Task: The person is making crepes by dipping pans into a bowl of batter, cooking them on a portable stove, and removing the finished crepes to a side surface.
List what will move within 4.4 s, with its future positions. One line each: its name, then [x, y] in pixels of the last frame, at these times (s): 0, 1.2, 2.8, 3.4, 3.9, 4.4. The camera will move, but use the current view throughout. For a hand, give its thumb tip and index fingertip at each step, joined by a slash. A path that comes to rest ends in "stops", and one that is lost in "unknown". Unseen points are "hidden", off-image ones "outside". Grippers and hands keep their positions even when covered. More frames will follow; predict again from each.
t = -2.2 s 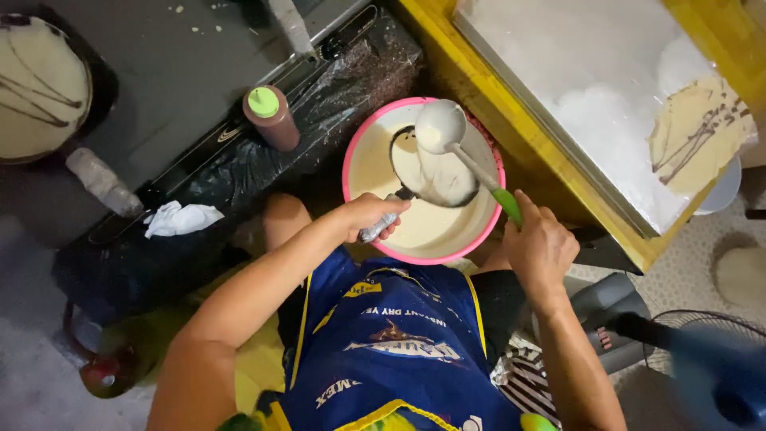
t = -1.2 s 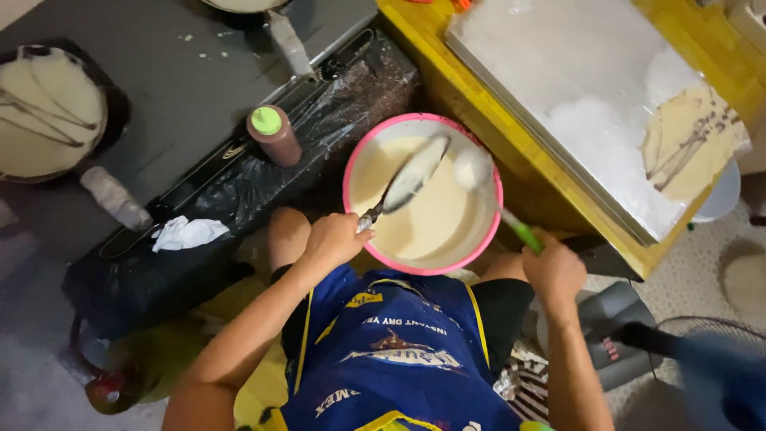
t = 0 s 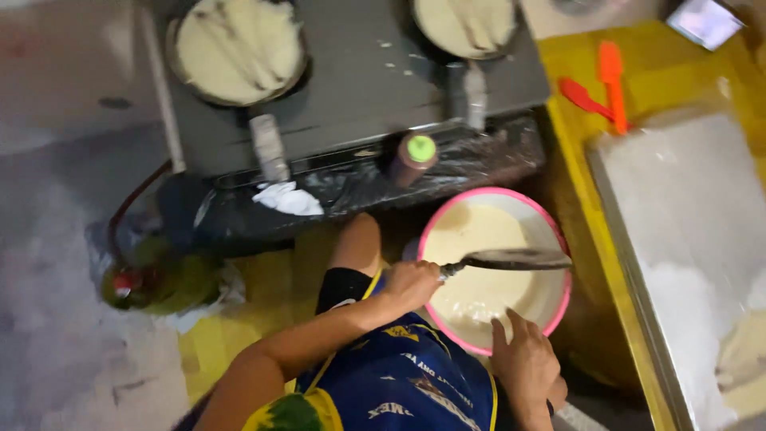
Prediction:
black crepe pan with wrapped handle: [512, 260] [230, 56] hidden hidden hidden hidden
black crepe pan with wrapped handle: [237, 50] [540, 122] outside [676, 172] outside outside
crepe with chocolate zigzag: [237, 48] [534, 123] outside outside [722, 364] outside
left hand: [442, 285]/[429, 275] [270, 132]/[284, 150] unknown
right hand: [496, 322]/[509, 310] [551, 278]/[518, 240] [716, 355]/[691, 350] [674, 342]/[683, 338] [743, 370]/[750, 373] outside

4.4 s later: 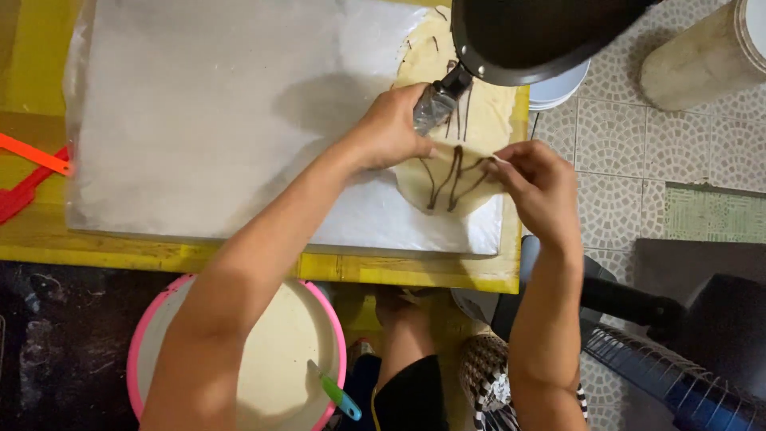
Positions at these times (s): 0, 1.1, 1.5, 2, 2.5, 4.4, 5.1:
black crepe pan with wrapped handle: [545, 34] outside outside outside outside [57, 419] outside
red silicone spatula: [26, 189] [26, 189] [26, 189] hidden hidden outside outside
crepe with chocolate zigzag: [455, 156] [460, 122] stops
left hand: [437, 155]/[441, 104] outside outside outside outside outside outside
right hand: [491, 161]/[496, 158] [252, 397]/[240, 353] outside outside outside outside outside

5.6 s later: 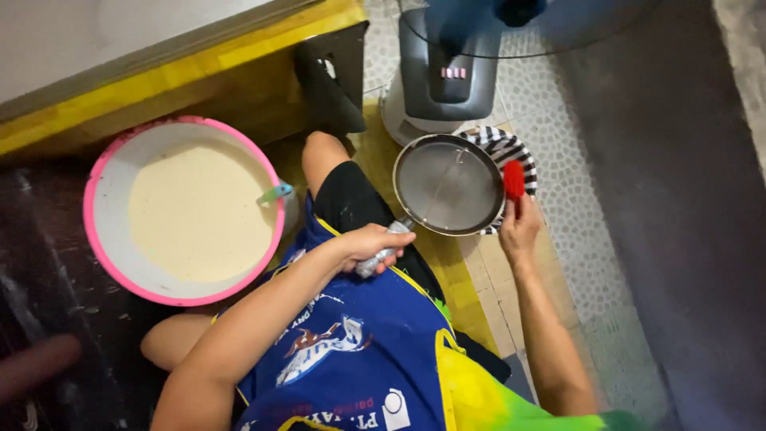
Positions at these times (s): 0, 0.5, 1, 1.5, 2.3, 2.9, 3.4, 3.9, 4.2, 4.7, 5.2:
black crepe pan with wrapped handle: [449, 184] [465, 171] [49, 265] [74, 329] [99, 325] [73, 295] [50, 282] [60, 271] [20, 258] [84, 266] [54, 260]
ladle with green handle: [275, 194] [275, 194] [275, 194] [275, 194] [256, 187] [203, 183] [114, 222] [44, 228] [91, 242] [121, 199] [144, 213]
red silicone spatula: [513, 184] [352, 164] [122, 135] outside outside stops
left hand: [413, 237]/[399, 255] [412, 227]/[406, 253] [203, 327]/[197, 335] [188, 371]/[200, 366] [198, 359]/[210, 363] [147, 340]/[149, 354] [134, 313]/[161, 319] [174, 299]/[199, 298] [144, 289]/[171, 292] [163, 309]/[182, 318] [161, 305]/[187, 310]
right hand: [517, 201]/[520, 191] [514, 200]/[513, 187] [137, 153]/[115, 132] outside [268, 177]/[273, 179] [237, 156]/[233, 145] [188, 197]/[141, 192] [132, 205]/[72, 205] [170, 227]/[119, 222] [188, 200]/[162, 177] [218, 205]/[176, 197]

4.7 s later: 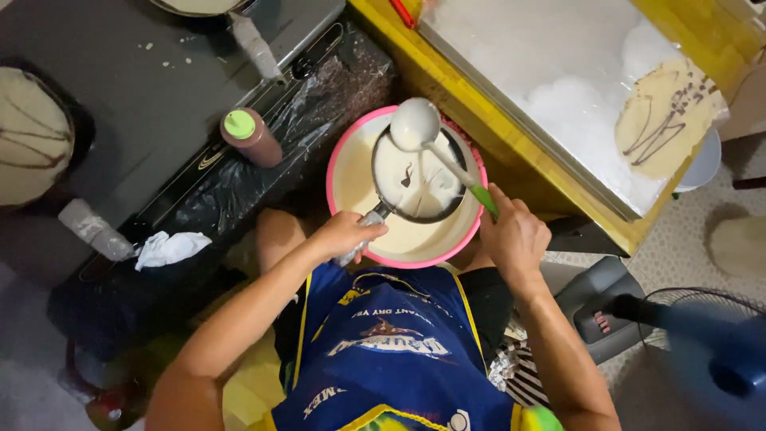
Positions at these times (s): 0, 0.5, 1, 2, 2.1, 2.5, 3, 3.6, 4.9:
black crepe pan with wrapped handle: [419, 172] [426, 156] [390, 161] [391, 162] [389, 162] [376, 158] outside outside outside
black crepe pan with wrapped handle: [201, 6] [201, 6] [201, 6] [201, 6] [201, 6] outside outside [700, 140] [40, 189]
ladle with green handle: [443, 156] [450, 181] [473, 176] [442, 240] [441, 245] [463, 248] stops
crepe with chocolate zigzag: [201, 5] [201, 5] [201, 5] [201, 5] [201, 5] outside outside [705, 139] hidden
left hand: [386, 228]/[372, 240] [396, 229]/[387, 243] [362, 228]/[345, 230] [345, 219]/[330, 220] [345, 223]/[334, 224] [366, 214]/[360, 234] [264, 27]/[284, 51] [316, 138]/[354, 160] [229, 292]/[218, 294]
right hand: [488, 213]/[492, 187] [518, 247]/[514, 220] [508, 240]/[517, 217] [450, 250]/[464, 256] [441, 226]/[458, 223] [253, 33]/[247, 54] [473, 31]/[440, 38] [611, 228]/[626, 222] [254, 164]/[273, 91]

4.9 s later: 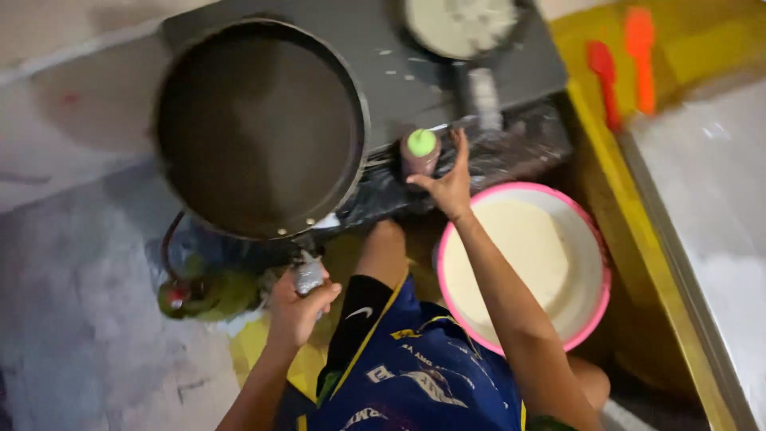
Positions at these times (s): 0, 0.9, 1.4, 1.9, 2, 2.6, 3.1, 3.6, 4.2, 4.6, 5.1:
black crepe pan with wrapped handle: [261, 129] [527, 288] [546, 290] [293, 135] [260, 135] [498, 254] [523, 247] [531, 241] [532, 229] [581, 254] [574, 290]
ladle with green handle: [545, 357] [545, 357] hidden hidden hidden [534, 339] [609, 335] [586, 298] [625, 286] [599, 293] [640, 307]
chocolate squeeze bottle with green cap: [420, 153] [579, 350] [599, 406] [471, 167] [433, 156] stops
left hand: [342, 284]/[331, 279] [468, 341]/[448, 350] [480, 341]/[462, 350] [336, 273]/[341, 268] [319, 277]/[323, 258] [441, 308]/[414, 308] [456, 281]/[433, 273] [477, 273]/[459, 284] [475, 293]/[468, 308] [519, 295]/[502, 309] [502, 321]/[480, 323]
right hand: [407, 182]/[460, 132] [538, 344]/[573, 311] [561, 382]/[602, 361] [444, 181]/[476, 155] [413, 170]/[450, 139] [543, 356]/[545, 356] [644, 383]/[645, 373] [616, 374]/[627, 349] [654, 372]/[663, 347] [624, 378]/[636, 355] [635, 383]/[658, 368]

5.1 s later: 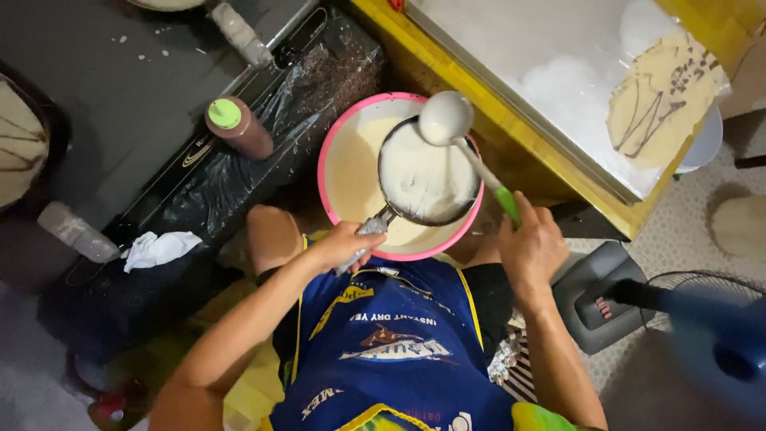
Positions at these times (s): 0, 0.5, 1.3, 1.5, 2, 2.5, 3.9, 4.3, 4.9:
black crepe pan with wrapped handle: [22, 146] [22, 146] [22, 146] [22, 146] [22, 146] outside [694, 98] [375, 54] [292, 110]
black crepe pan with wrapped handle: [430, 171] [406, 165] [404, 170] [398, 165] [382, 169] outside hidden hidden hidden
ladle with green handle: [469, 153] [488, 168] [446, 235] [440, 235] [449, 240] [458, 246] stops
crepe with chocolate zigzag: [20, 144] [20, 144] [20, 144] [20, 144] [20, 144] outside [730, 115] [730, 115] [656, 121]
left hand: [386, 235]/[374, 248] [370, 232]/[354, 241] [333, 226]/[330, 224] [337, 227]/[333, 228] [312, 225]/[323, 229] [105, 207]/[133, 219] [149, 205]/[139, 182] [459, 222]/[439, 189] [349, 227]/[346, 230]
right hand: [509, 217]/[517, 194] [523, 229]/[535, 211] [465, 252]/[461, 244] [461, 246]/[464, 241] [82, 225]/[108, 238] [85, 164]/[56, 151] [660, 198]/[699, 174] [454, 187]/[438, 198] [624, 152]/[621, 155]

